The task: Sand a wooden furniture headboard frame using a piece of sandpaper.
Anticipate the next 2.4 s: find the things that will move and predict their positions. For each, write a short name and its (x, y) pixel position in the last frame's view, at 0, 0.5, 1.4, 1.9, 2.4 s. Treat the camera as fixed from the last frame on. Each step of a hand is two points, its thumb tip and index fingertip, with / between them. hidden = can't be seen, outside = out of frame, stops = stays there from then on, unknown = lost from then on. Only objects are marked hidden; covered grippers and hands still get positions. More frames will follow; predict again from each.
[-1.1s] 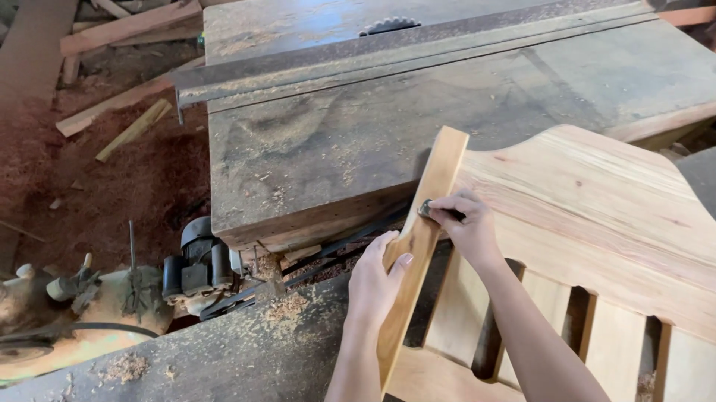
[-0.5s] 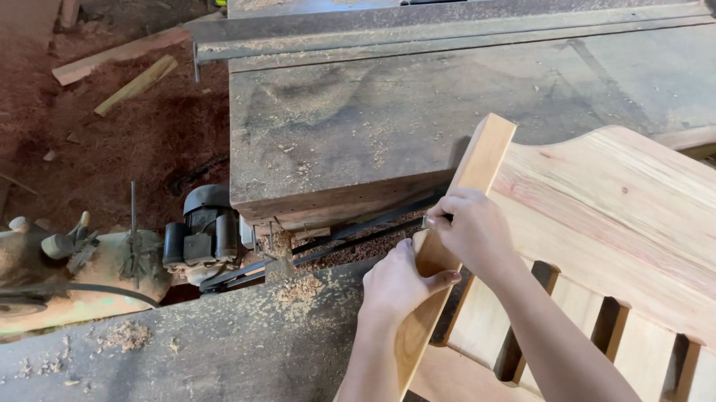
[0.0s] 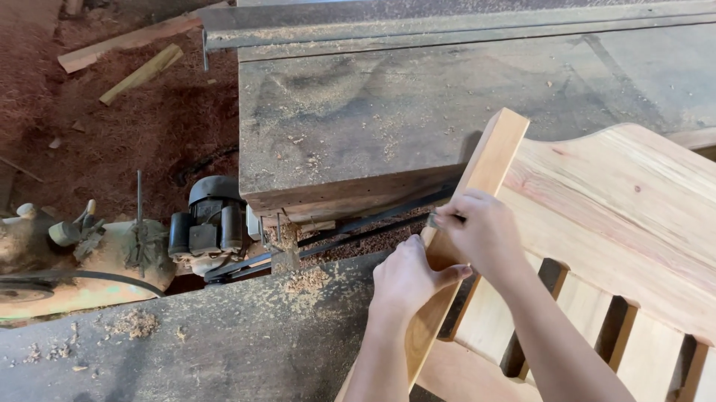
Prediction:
small folded piece of sandpaper: (433, 221) (430, 217) (441, 218) (457, 198) (461, 220)
left hand: (475, 277)/(423, 262) (479, 279)/(423, 258) (481, 274)/(427, 254) (461, 252)/(454, 230) (297, 240)/(322, 242)
right hand: (438, 218)/(441, 215) (440, 215)/(442, 210) (442, 211)/(443, 212) (462, 211)/(466, 201) (469, 240)/(467, 216)

